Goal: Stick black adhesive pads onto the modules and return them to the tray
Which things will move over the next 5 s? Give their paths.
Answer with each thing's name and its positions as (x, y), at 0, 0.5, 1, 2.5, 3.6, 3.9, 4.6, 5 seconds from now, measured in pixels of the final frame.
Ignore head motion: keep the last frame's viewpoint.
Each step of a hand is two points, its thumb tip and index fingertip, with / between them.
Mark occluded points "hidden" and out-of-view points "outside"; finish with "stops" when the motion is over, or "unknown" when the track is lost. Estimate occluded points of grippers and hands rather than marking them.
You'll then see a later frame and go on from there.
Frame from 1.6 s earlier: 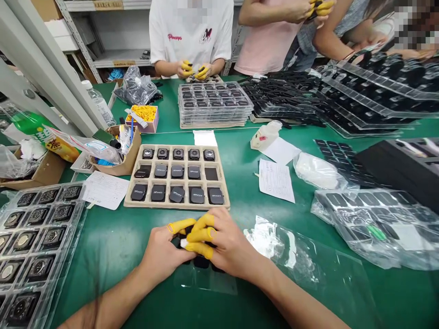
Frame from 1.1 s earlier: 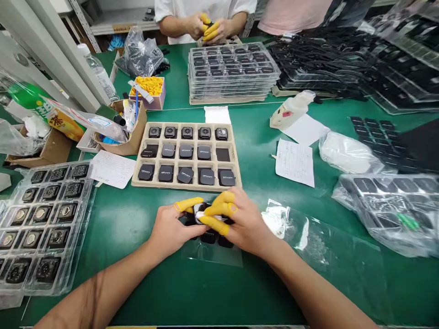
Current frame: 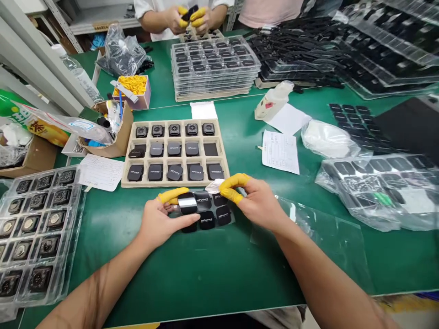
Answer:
black square watch module: (188, 204) (192, 209) (192, 212) (192, 209) (188, 205) (188, 206) (189, 208) (191, 208)
clear backing sheet with black pads: (209, 212) (202, 222) (195, 221) stops
black adhesive pad with white logo: (219, 198) (200, 211) (193, 212) (193, 209) (194, 218) (195, 218) (191, 208) (192, 208)
left hand: (198, 217)/(187, 195) (198, 221)/(195, 198) (200, 222)/(199, 198) (203, 220)/(197, 198) (194, 216)/(192, 194) (200, 220)/(194, 195) stops
right hand: (216, 188)/(222, 193) (195, 208)/(202, 204) (191, 208)/(198, 202) (198, 199)/(197, 192) (202, 216)/(198, 221) (201, 214)/(199, 219) (196, 211)/(197, 208) (195, 210)/(197, 200)

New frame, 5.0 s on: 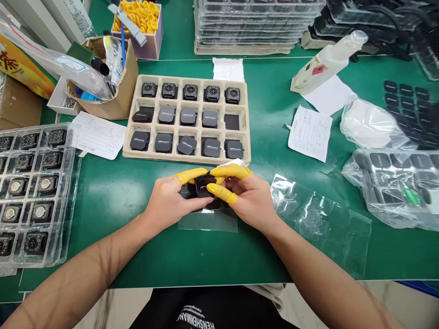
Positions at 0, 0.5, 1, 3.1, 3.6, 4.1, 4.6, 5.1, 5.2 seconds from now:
black square watch module: (204, 186) (206, 190) (207, 186) (234, 120) stops
black square watch module: (233, 95) (233, 95) (233, 95) (203, 186) (203, 183) (208, 193) (204, 186) (204, 183) (203, 182)
small white wiping cloth: (239, 164) (239, 164) (239, 164) (239, 164) (239, 164) (227, 170) (265, 169) (215, 165) (238, 158)
clear backing sheet with black pads: (209, 201) (209, 201) (209, 201) (209, 201) (209, 201) (228, 215) (217, 198) stops
black adhesive pad with white logo: (204, 186) (206, 190) (207, 185) (234, 119) stops
black adhesive pad with white logo: hidden hidden hidden hidden (216, 180) (220, 195) (218, 183) stops
right hand: (208, 187)/(210, 177) (210, 174)/(209, 168) (201, 194)/(207, 175) (203, 180)/(199, 177) (276, 182)/(277, 186) (229, 173)/(222, 174) (248, 176)/(247, 175) (221, 170)/(221, 173) (226, 168)/(227, 171)

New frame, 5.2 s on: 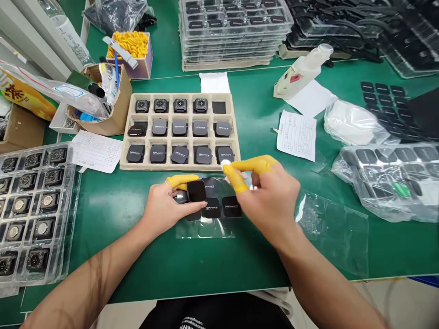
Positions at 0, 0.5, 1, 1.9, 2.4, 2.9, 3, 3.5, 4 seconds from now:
black square watch module: (196, 190) (198, 195) (198, 199) (200, 196) (200, 196) (200, 196) (200, 195) (231, 110) hidden
small white wiping cloth: (226, 165) (241, 165) stops
clear backing sheet with black pads: (211, 201) (213, 202) (220, 198) (206, 209) stops
black adhesive pad with white logo: (210, 187) (212, 186) (216, 188) (200, 196) (200, 195) (200, 195) (200, 195) (230, 109) hidden
left hand: (205, 204)/(198, 182) (206, 205)/(197, 183) (207, 206)/(199, 187) (204, 205)/(201, 183) (204, 206)/(201, 183) (205, 208)/(201, 184) (205, 208)/(201, 184) (198, 194)/(198, 184) (196, 194)/(199, 184)
right hand: (216, 175)/(217, 178) (220, 184)/(220, 172) (221, 181)/(217, 176) (200, 191)/(206, 187) (201, 189)/(207, 186) (198, 194)/(207, 170) (196, 190)/(201, 171) (228, 108)/(230, 108) (197, 113)/(202, 104)

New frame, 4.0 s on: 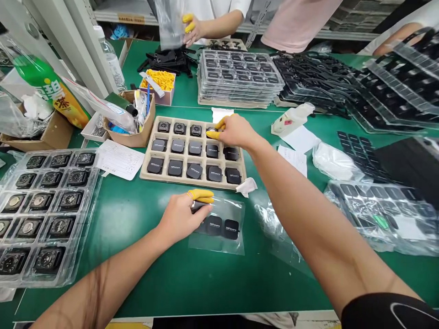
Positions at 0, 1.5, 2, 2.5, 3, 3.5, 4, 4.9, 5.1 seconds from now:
black square watch module: (213, 134) (214, 202) (213, 203) (213, 204) (220, 215) (229, 224) (231, 227) (231, 229) (230, 224)
small white wiping cloth: (247, 186) (248, 185) (217, 210) (231, 196) (257, 193) stops
clear backing sheet with black pads: (215, 221) (215, 221) (215, 221) (215, 221) (226, 222) (228, 225) (225, 223) (220, 214) (217, 220)
black adhesive pad with white logo: hidden hidden hidden hidden hidden (221, 205) (223, 205) (224, 199) (240, 189)
left hand: (211, 207)/(213, 198) (219, 215)/(211, 192) (216, 215)/(213, 194) (218, 215)/(212, 196) (224, 224)/(225, 206) (227, 231)/(239, 218) (228, 234)/(243, 219) (229, 245)/(234, 217) (229, 237)/(230, 214)
right hand: (211, 137)/(216, 131) (256, 183)/(259, 182) (219, 201)/(216, 202) (228, 192)/(228, 192) (243, 201)/(235, 190) (244, 207)/(227, 199) (239, 200)/(230, 200) (237, 200)/(230, 197) (246, 189)/(249, 185)

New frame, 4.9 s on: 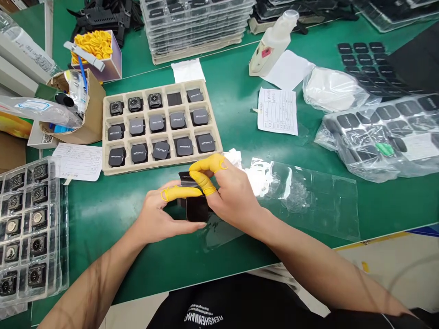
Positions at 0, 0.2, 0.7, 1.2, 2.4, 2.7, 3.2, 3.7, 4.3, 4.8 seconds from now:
black square watch module: (197, 209) (197, 203) (189, 192) stops
clear backing sheet with black pads: (202, 189) (187, 193) stops
black adhesive pad with white logo: (188, 178) (197, 165) (189, 192) (188, 191) stops
left hand: (202, 223)/(200, 195) (202, 215)/(198, 192) (196, 203)/(190, 180) (197, 202)/(190, 179) (196, 199)/(188, 178) (193, 197)/(186, 178) stops
right hand: (202, 175)/(193, 175) (203, 163)/(206, 157) (186, 185)/(194, 181) (184, 189)/(192, 181) (181, 190)/(192, 177) (183, 186)/(193, 176) (186, 185)/(195, 179) stops

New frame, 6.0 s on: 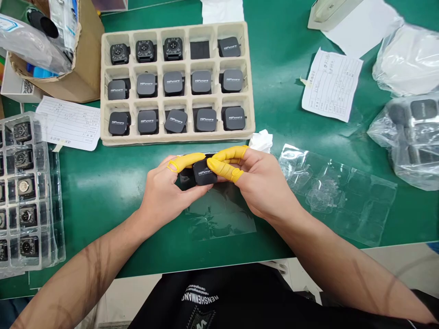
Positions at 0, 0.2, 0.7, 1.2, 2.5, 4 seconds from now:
black square watch module: (204, 173) (204, 173) (204, 173) (204, 170) hidden (204, 23)
black square watch module: (173, 48) (173, 48) (173, 48) (173, 48) (156, 57) (197, 164)
black adhesive pad with white logo: (204, 173) (204, 173) (205, 172) (204, 170) hidden (204, 21)
left hand: (209, 181)/(206, 160) (209, 182)/(205, 160) (209, 182)/(206, 160) (209, 183)/(203, 158) (188, 176)/(204, 169) (206, 178)/(192, 147)
right hand: (208, 162)/(212, 162) (208, 162)/(212, 162) (209, 163)/(213, 162) (202, 172)/(217, 144) (161, 69)/(171, 60) (292, 151)/(297, 150)

